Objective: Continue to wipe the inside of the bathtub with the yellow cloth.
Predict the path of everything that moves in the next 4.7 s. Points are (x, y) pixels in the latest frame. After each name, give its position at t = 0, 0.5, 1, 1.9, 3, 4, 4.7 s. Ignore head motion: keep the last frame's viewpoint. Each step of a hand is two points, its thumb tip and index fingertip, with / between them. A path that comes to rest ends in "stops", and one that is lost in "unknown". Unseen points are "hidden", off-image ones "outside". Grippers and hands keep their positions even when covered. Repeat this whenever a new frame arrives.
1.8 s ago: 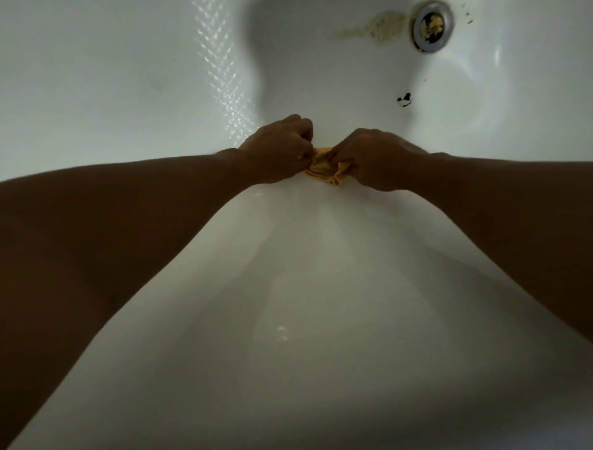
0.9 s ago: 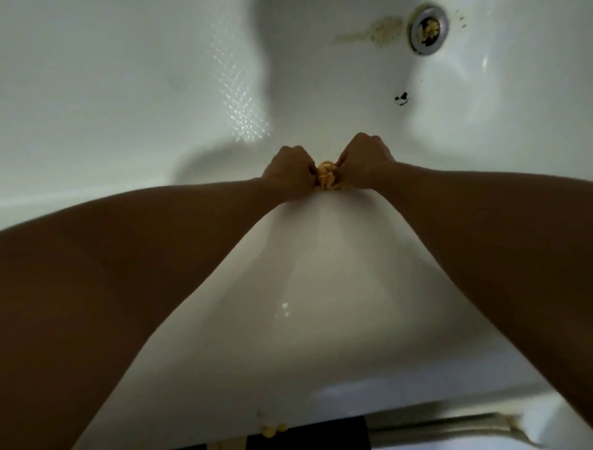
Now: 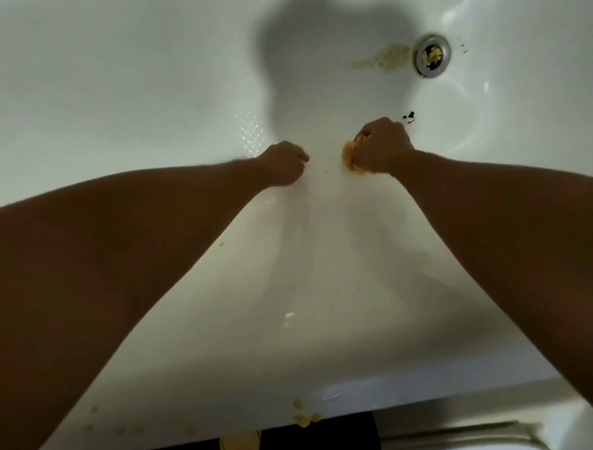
yellow cloth: (353, 157) (328, 157) (316, 157) (236, 224) (230, 228) (192, 243) (173, 253)
left hand: (305, 173)/(305, 161) (301, 198)/(283, 156) (302, 199)/(285, 156) (180, 262)/(185, 229) (121, 223)/(148, 245) (120, 221)/(150, 233) (73, 230)/(112, 240)
right hand: (356, 149)/(358, 148) (341, 157)/(345, 160) (323, 160)/(326, 157) (235, 235)/(252, 233) (226, 235)/(244, 236) (198, 242)/(205, 247) (163, 248)/(181, 251)

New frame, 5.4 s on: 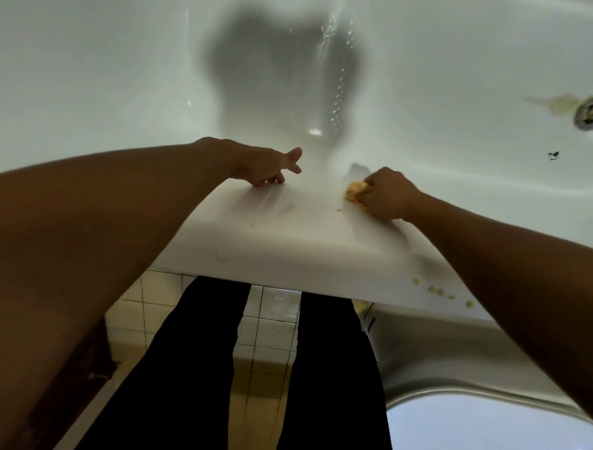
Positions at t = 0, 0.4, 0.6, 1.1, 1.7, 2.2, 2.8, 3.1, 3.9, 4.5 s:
yellow cloth: (359, 193) (367, 199) (321, 204) (346, 208) (321, 201) (339, 170) (327, 200) (319, 194) (267, 201) (292, 182)
left hand: (299, 151)/(298, 173) (308, 156)/(304, 177) (311, 159)/(306, 179) (305, 154)/(303, 176) (302, 154)/(301, 177) (281, 140)/(287, 165) (253, 130)/(265, 162) (262, 132)/(272, 165) (254, 132)/(267, 165) (260, 135)/(271, 167)
right hand: (358, 193)/(370, 203) (370, 200)/(381, 210) (323, 203)/(329, 211) (363, 222)/(335, 217) (325, 209)/(332, 212) (345, 182)/(346, 189) (305, 211)/(332, 205) (308, 208)/(309, 206) (253, 214)/(262, 214) (282, 193)/(286, 196)

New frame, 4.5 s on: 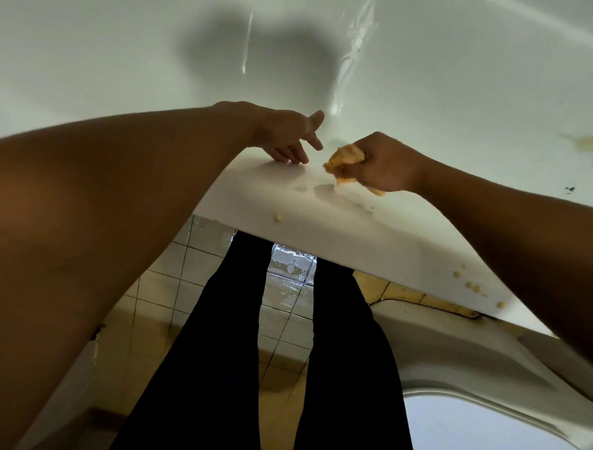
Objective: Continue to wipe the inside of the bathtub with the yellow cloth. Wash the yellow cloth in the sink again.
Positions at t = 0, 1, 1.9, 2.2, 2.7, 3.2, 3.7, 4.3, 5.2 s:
yellow cloth: (347, 163) (346, 165) outside hidden hidden hidden outside outside outside
left hand: (323, 112)/(319, 148) (330, 117)/(325, 153) outside/(462, 74) unknown
right hand: (335, 171)/(337, 176) (341, 171)/(338, 174) outside unknown

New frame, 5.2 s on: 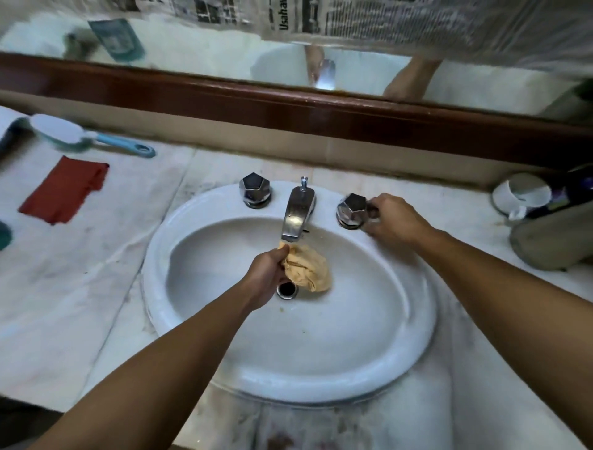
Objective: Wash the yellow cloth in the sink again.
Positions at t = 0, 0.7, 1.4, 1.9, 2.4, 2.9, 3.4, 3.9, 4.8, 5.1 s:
yellow cloth: (305, 267) (299, 266) (290, 273) (283, 280) (280, 283) (278, 288) (276, 273) (275, 250) (275, 268) (287, 259)
left hand: (284, 249)/(300, 255) (295, 248)/(305, 248) (287, 257)/(287, 249) (270, 254)/(275, 257) (264, 253)/(269, 255) (271, 257)/(277, 264) (257, 244)/(269, 245) (260, 231)/(273, 229) (267, 249)/(263, 235) (270, 243)/(272, 248)
right hand: (364, 230)/(367, 219) (341, 229)/(350, 204) (304, 258)/(301, 263) (296, 259)/(290, 265) (303, 265)/(293, 273) (275, 273)/(279, 278) (285, 278)/(303, 269) (292, 264)/(292, 246) (284, 266)/(284, 256) (289, 252)/(282, 239)

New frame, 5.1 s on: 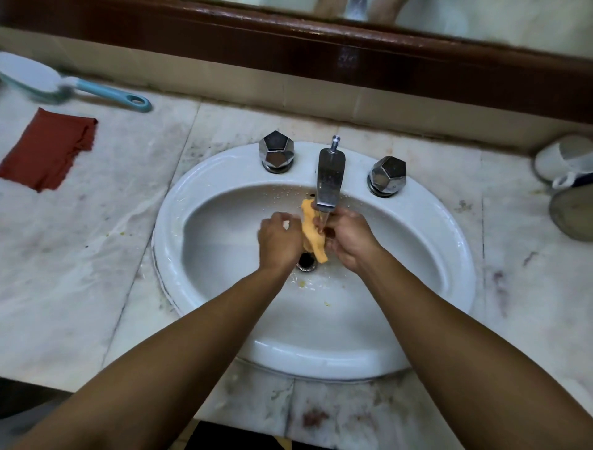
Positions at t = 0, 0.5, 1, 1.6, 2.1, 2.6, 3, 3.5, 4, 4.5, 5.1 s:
yellow cloth: (313, 231) (330, 251) (329, 240) (328, 244) (304, 222) (332, 238) (327, 247) (319, 235) (312, 225) (319, 225) (327, 225)
left hand: (294, 213)/(293, 218) (325, 216)/(335, 225) (325, 227)/(324, 226) (340, 208)/(338, 229) (296, 230)/(289, 199) (324, 209)/(332, 218) (304, 251)/(329, 216) (306, 240)/(304, 235) (312, 241)/(315, 223) (310, 233)/(312, 223) (320, 241)/(319, 215)
right hand: (316, 224)/(309, 209) (346, 224)/(341, 202) (341, 219)/(343, 221) (307, 272)/(307, 233) (304, 233)/(303, 233) (326, 220)/(318, 227) (310, 247)/(313, 244) (305, 246)/(314, 252) (317, 234)/(319, 233) (311, 253)/(316, 248) (319, 238)/(317, 241)

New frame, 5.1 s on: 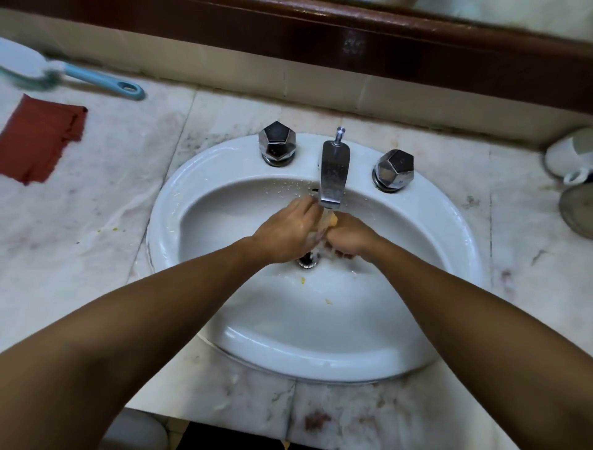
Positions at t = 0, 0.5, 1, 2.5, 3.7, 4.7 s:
yellow cloth: (329, 221) (322, 223) (316, 225) hidden (331, 234) (281, 257)
left hand: (322, 238)/(322, 211) (315, 225)/(313, 221) (321, 241)/(316, 224) (313, 244)/(307, 243) (335, 216)/(337, 223) (265, 208)/(282, 223)
right hand: (321, 234)/(319, 238) (315, 253)/(322, 251) (318, 225)/(326, 227) (317, 242)/(323, 244) (374, 161)/(401, 149) (268, 237)/(266, 244)

